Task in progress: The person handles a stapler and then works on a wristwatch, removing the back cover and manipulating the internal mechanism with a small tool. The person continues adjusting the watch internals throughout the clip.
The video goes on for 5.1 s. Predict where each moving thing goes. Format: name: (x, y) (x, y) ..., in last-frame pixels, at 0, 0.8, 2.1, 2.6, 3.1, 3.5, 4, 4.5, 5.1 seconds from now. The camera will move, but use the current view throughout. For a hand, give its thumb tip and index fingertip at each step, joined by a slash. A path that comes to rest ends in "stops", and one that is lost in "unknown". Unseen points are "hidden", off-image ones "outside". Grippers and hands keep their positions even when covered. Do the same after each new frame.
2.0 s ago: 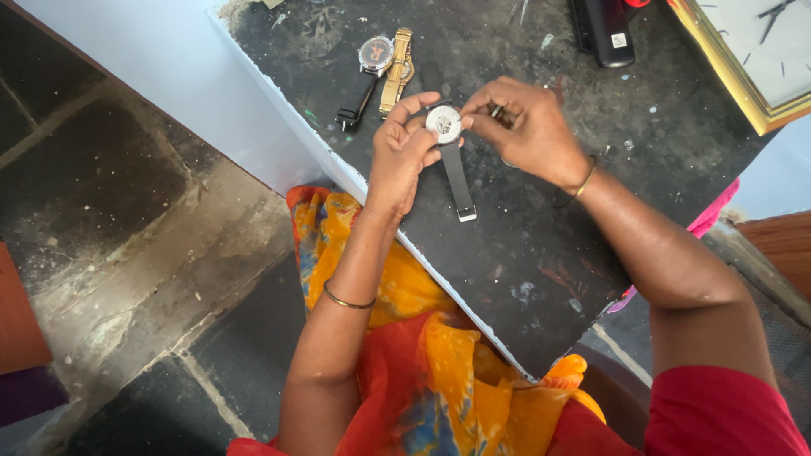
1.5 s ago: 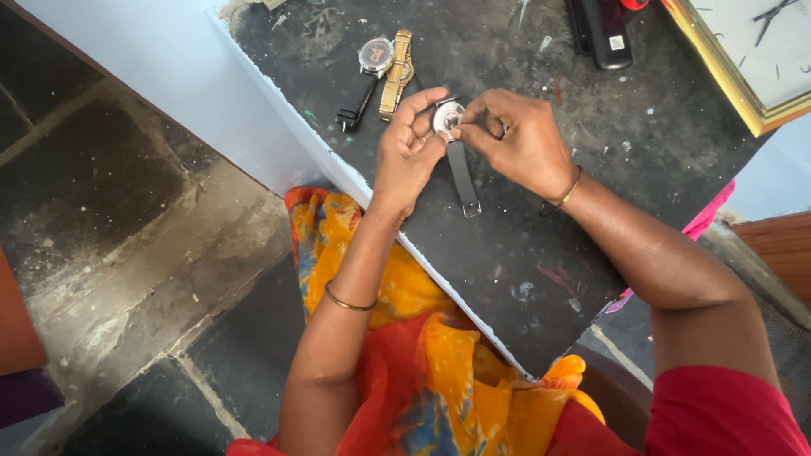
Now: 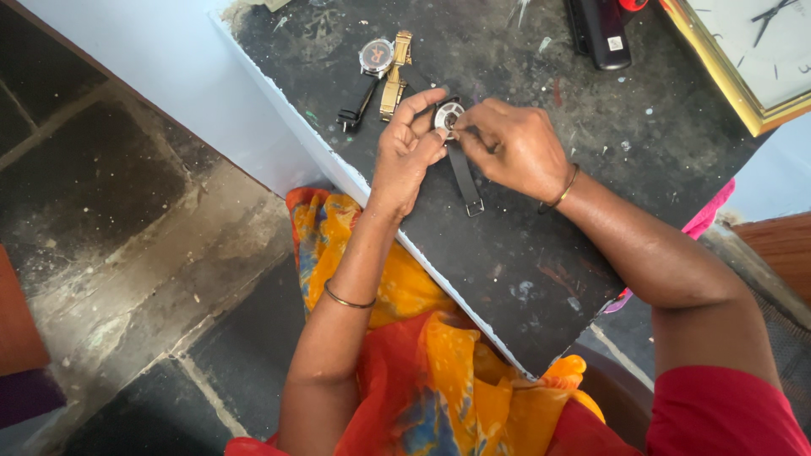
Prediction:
right hand: (463, 136)/(465, 125) (466, 132)/(460, 119) (471, 125)/(469, 112) (464, 138)/(461, 129) (467, 136)/(464, 122) (467, 135)/(463, 124) (466, 137)/(461, 127) (468, 155)/(446, 129) (471, 130)/(462, 117)

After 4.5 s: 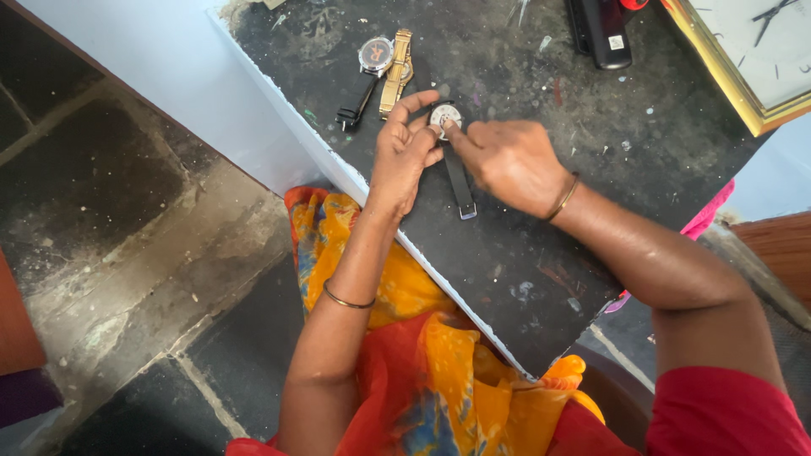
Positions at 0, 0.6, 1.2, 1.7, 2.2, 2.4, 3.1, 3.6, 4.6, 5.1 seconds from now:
right hand: (468, 155)/(446, 128) (471, 129)/(462, 116) (468, 128)/(466, 118) (486, 126)/(483, 120) (478, 129)/(477, 116) (467, 141)/(456, 138) (466, 145)/(451, 137) (490, 102)/(485, 95) (481, 113)/(470, 103) (481, 120)/(466, 109)

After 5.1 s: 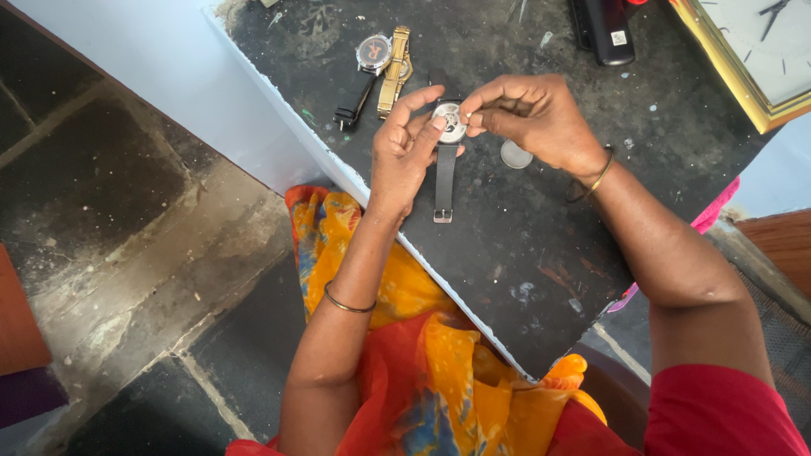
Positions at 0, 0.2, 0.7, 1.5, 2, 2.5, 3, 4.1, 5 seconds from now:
left hand: (441, 119)/(441, 88) (441, 119)/(441, 88) (442, 119)/(442, 89) (443, 124)/(443, 88) (444, 127)/(442, 93) (451, 129)/(453, 121) (447, 130)/(451, 126) (443, 126)/(451, 114) (443, 129)/(446, 104)
right hand: (482, 117)/(467, 106) (478, 114)/(466, 105) (482, 102)/(471, 97) (469, 122)/(466, 114) (467, 128)/(463, 119) (467, 124)/(464, 114) (466, 128)/(456, 118) (465, 125)/(462, 118) (466, 133)/(464, 127)

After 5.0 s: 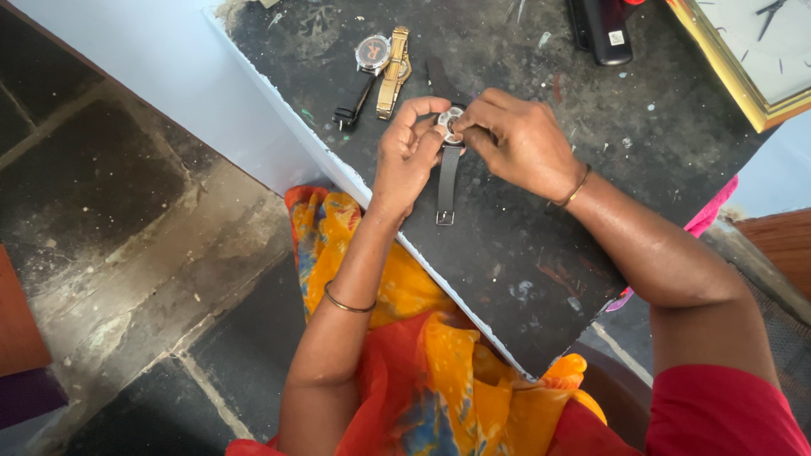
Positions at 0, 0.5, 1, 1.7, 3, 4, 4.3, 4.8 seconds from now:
tiny metal pin tool: hidden hidden hidden hidden (495, 128) (471, 118) (462, 133) (457, 137)
right hand: (465, 133)/(463, 127) (465, 137)/(466, 129) (470, 128)/(466, 121) (464, 139)/(466, 128) (501, 116)/(506, 107) (475, 127)/(473, 112) (468, 140)/(464, 127) (467, 142)/(462, 129)

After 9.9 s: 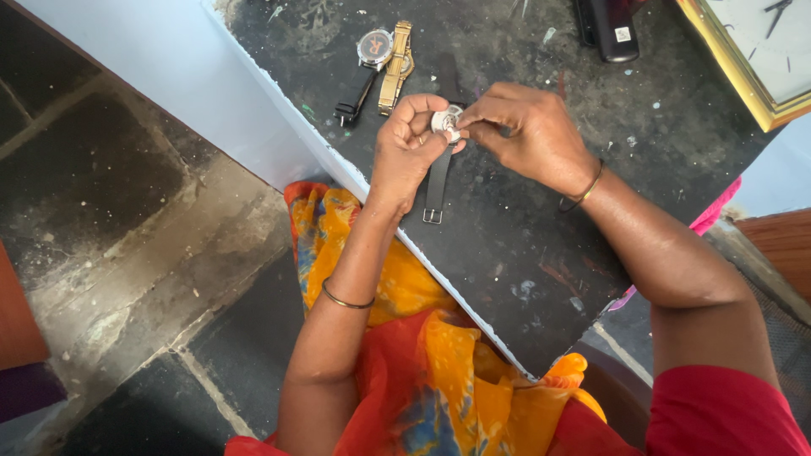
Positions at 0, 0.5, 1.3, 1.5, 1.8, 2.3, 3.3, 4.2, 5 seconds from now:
tiny metal pin tool: (459, 128) (459, 128) (456, 129) (456, 130) (463, 119) (473, 101) (493, 106) hidden hidden
right hand: (470, 132)/(463, 121) (469, 131)/(465, 120) (468, 134)/(464, 123) (468, 135)/(463, 125) (467, 138)/(461, 131) (481, 103)/(482, 93) (491, 97)/(490, 90) (467, 134)/(453, 121) (470, 134)/(456, 125)

